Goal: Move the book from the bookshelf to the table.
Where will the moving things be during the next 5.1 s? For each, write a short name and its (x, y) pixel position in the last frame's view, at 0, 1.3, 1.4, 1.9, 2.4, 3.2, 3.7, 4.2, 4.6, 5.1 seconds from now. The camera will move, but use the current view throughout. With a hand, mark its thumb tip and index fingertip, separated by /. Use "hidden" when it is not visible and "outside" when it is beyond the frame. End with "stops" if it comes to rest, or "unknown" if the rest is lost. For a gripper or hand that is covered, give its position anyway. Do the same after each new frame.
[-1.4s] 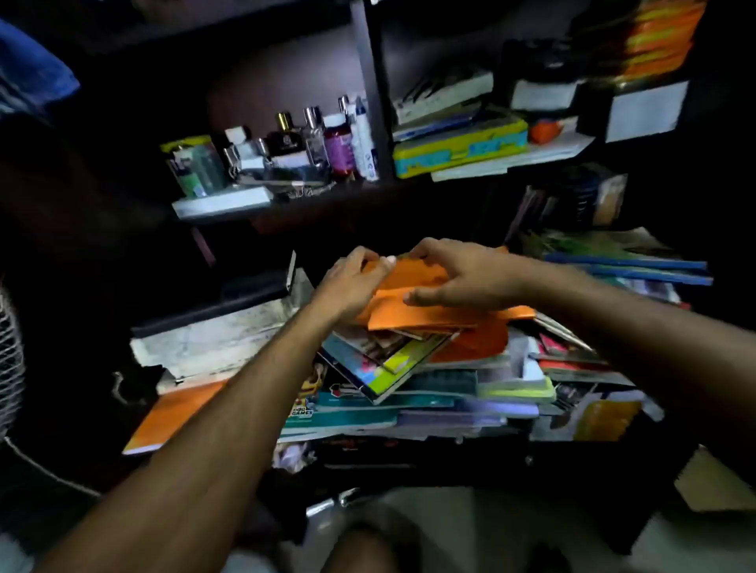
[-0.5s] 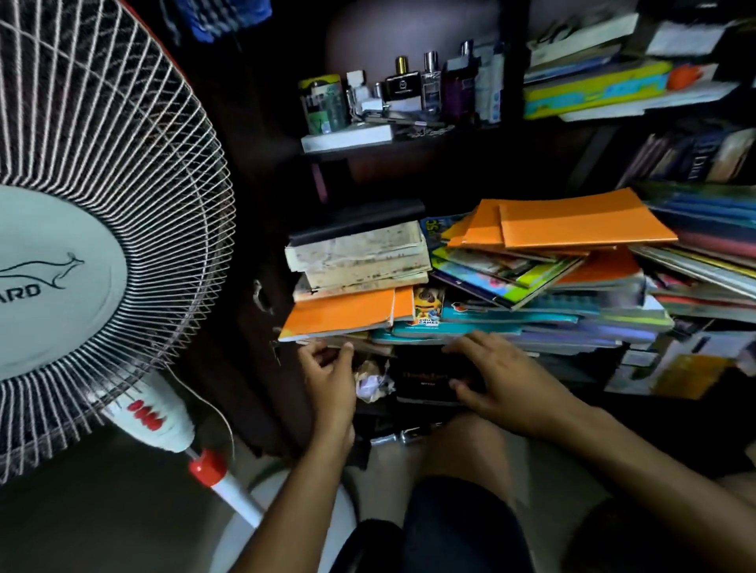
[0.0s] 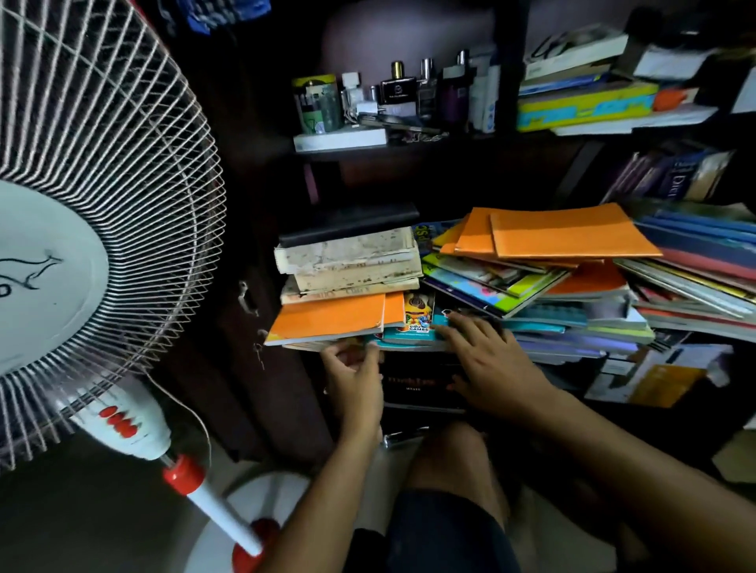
teal notebook with beach cover: (416, 319) (422, 281) (441, 268) (490, 349) (476, 342) (567, 187) outside outside hidden hidden
teal notebook with colourful castle cover: hidden hidden hidden (456, 384) (465, 380) (557, 244) outside outside hidden hidden
left hand: (375, 340)/(353, 340) (383, 320)/(371, 283) (384, 316)/(370, 272) (412, 351)/(430, 313) (422, 338)/(468, 303) (519, 270)/(519, 242) outside outside outside outside
right hand: (446, 372)/(435, 319) (446, 290)/(457, 282) (472, 274)/(489, 278) (520, 384)/(508, 343) (506, 341)/(499, 291) (604, 217)/(591, 180) outside unknown

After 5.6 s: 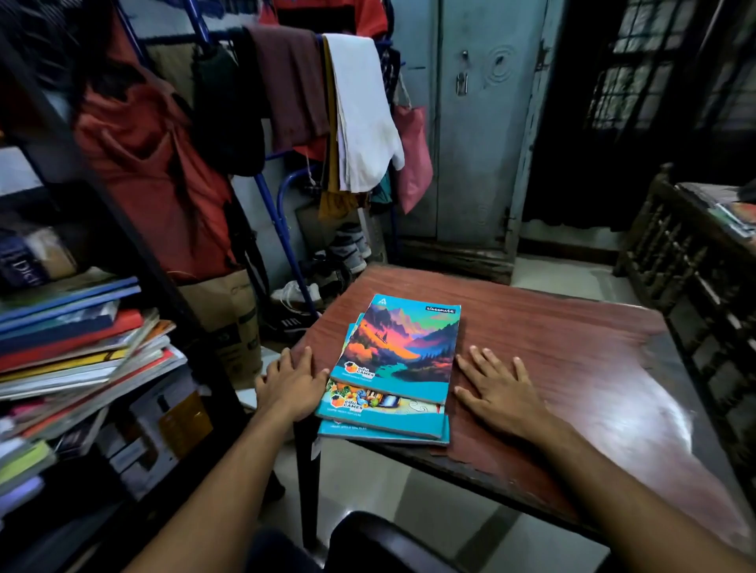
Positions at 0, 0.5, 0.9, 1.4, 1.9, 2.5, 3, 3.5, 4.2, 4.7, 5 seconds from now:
teal notebook with mountain cover: (402, 346) (406, 351) (414, 304) (414, 294) (484, 324) (448, 331) (488, 320) (507, 324) (497, 326) (497, 335) (497, 335)
teal notebook with beach cover: (384, 405) (391, 411) (399, 347) (374, 296) (397, 305) (513, 318) (582, 339) (639, 344) (618, 347) stops
teal notebook with colourful castle cover: (380, 434) (406, 447) hidden hidden hidden (402, 305) (402, 305) (402, 305) (386, 302) stops
left hand: (327, 366)/(306, 344) (380, 443)/(363, 363) (384, 352)/(372, 315) (377, 342)/(365, 306) (370, 351)/(367, 341) (501, 377)/(504, 356) (519, 381)/(495, 347) (513, 377)/(486, 345) (414, 342)/(417, 325) (331, 372)/(326, 350) outside
right hand: (456, 385)/(457, 352) (424, 418)/(419, 357) (413, 347)/(412, 319) (408, 336)/(413, 311) (480, 359)/(494, 344) (511, 356)/(521, 346) (524, 384)/(523, 346) (559, 360)/(571, 333) (508, 369)/(516, 352) (327, 393)/(327, 356) outside/(12, 504)

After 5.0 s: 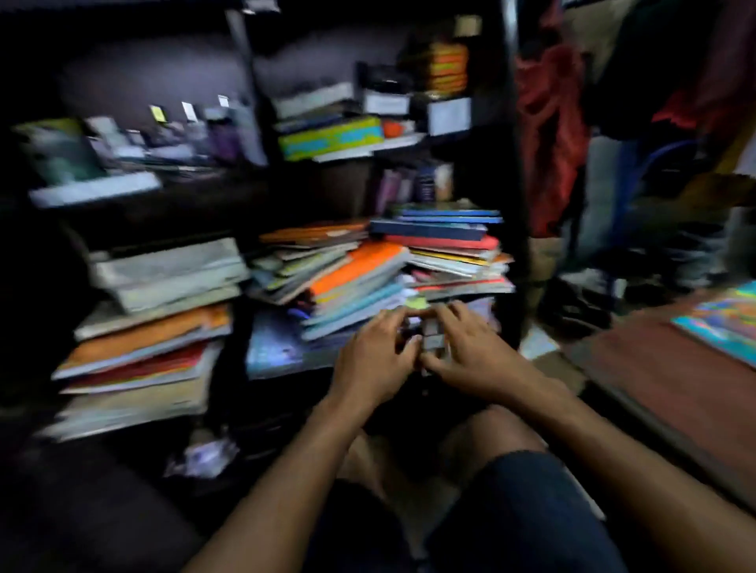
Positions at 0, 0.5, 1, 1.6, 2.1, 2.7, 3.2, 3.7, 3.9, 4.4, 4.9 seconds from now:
light teal checkered notebook: hidden hidden hidden hidden hidden hidden (606, 338) (648, 378) stops
dark teal checkered notebook: hidden (218, 328) (218, 328) (226, 336) (167, 447) (476, 320) (658, 373) outside outside outside outside
small purple checkered notebook: (289, 343) (289, 343) (289, 343) (308, 337) (305, 409) (593, 338) outside outside outside outside hidden
small purple checkered notebook: hidden hidden hidden (282, 350) (277, 475) (543, 448) (684, 437) outside outside outside hidden
long purple checkered notebook: hidden hidden hidden (276, 346) (292, 487) (531, 470) (616, 447) outside outside outside outside
left hand: (419, 339)/(414, 318) (282, 396)/(267, 338) (299, 310)/(240, 328) (311, 343)/(269, 342) (257, 460)/(228, 427) (506, 390)/(485, 306) (718, 381)/(665, 337) outside/(731, 428) outside outside outside
right hand: (419, 358)/(426, 319) (325, 394)/(311, 333) (331, 364)/(322, 306) (332, 330)/(330, 318) (335, 399)/(337, 408) (608, 365)/(597, 339) (751, 412)/(738, 396) outside outside outside unknown

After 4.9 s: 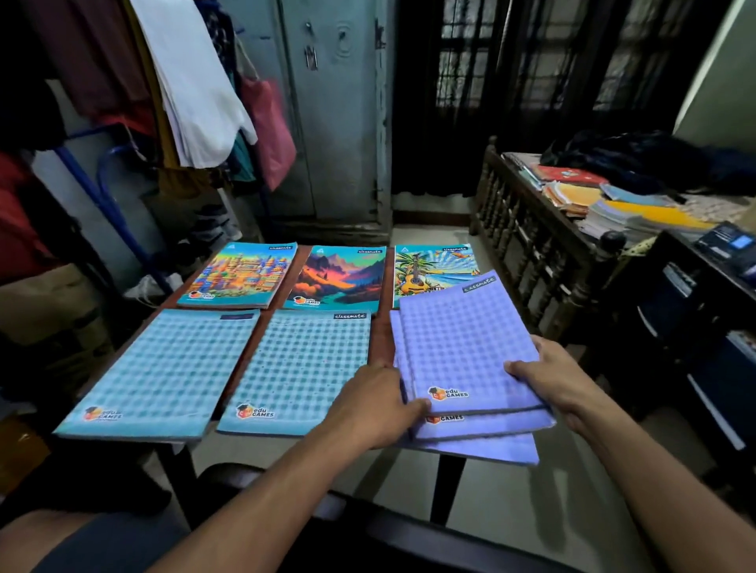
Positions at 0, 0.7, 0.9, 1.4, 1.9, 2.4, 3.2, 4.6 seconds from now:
small purple checkered notebook: (467, 345) (447, 348) (440, 332) (357, 289) (335, 282) (339, 271) stops
small purple checkered notebook: (484, 424) (452, 425) (449, 404) (456, 266) (438, 279) (441, 272) (442, 274) (435, 269)
long purple checkered notebook: (484, 449) (451, 379) stops
left hand: (431, 402)/(404, 390) (423, 378)/(413, 337) (401, 358)/(399, 314) (310, 276)/(303, 242) (319, 305)/(312, 287) (332, 298)/(343, 288) (315, 303)/(304, 290) (342, 317)/(327, 309)
right hand: (508, 368)/(500, 355) (463, 383)/(495, 344) (453, 373)/(474, 333) (488, 285)/(487, 254) (461, 291)/(466, 268) (407, 294)/(429, 280) (369, 306)/(362, 288) (394, 305)/(404, 281)

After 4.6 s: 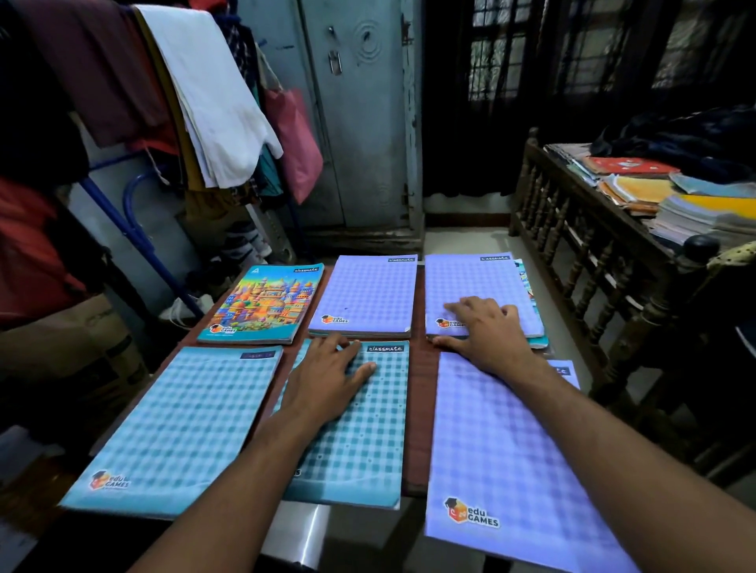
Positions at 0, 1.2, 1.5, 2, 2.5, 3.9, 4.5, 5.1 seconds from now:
small purple checkered notebook: (480, 293) (403, 312) stops
left hand: (372, 360)/(356, 344) (342, 363)/(337, 337) (242, 401)/(222, 377) (243, 384)/(222, 359) outside outside unknown
right hand: (433, 340)/(444, 308) (440, 374)/(457, 345) (306, 381)/(304, 356) (276, 344)/(264, 334) outside outside outside (15, 429)/(41, 364)

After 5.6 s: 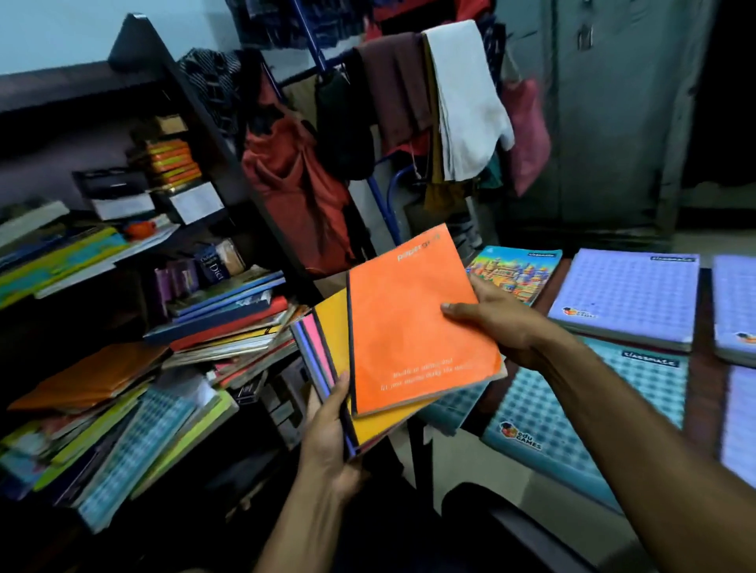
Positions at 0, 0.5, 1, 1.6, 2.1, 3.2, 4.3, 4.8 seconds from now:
bright orange notebook: (416, 321) (478, 331) (441, 357) (467, 342) (506, 320) stops
yellow notebook: (335, 337) (323, 337) (328, 336) (444, 339) (496, 332) (503, 269) (523, 272) (523, 272)
pink notebook: (315, 345) (252, 329) (252, 324) (432, 416) (431, 359) (435, 359) (658, 277) (636, 279)
blue notebook: (307, 357) (243, 338) (241, 333) (363, 328) (404, 337) (361, 330) (564, 406) (600, 427)
left hand: (352, 371)/(360, 359) (292, 351)/(255, 350) (293, 354)/(253, 349) (383, 342)/(383, 332) (428, 350)/(421, 341) (397, 358)/(388, 346) (511, 373)/(505, 347) (539, 391)/(527, 362)
right hand: (441, 311)/(438, 288) (503, 335)/(499, 327) (465, 358)/(464, 353) (463, 329)/(481, 318) (519, 309)/(518, 306) (524, 283)/(532, 264) (706, 258)/(725, 241) (673, 276)/(706, 255)

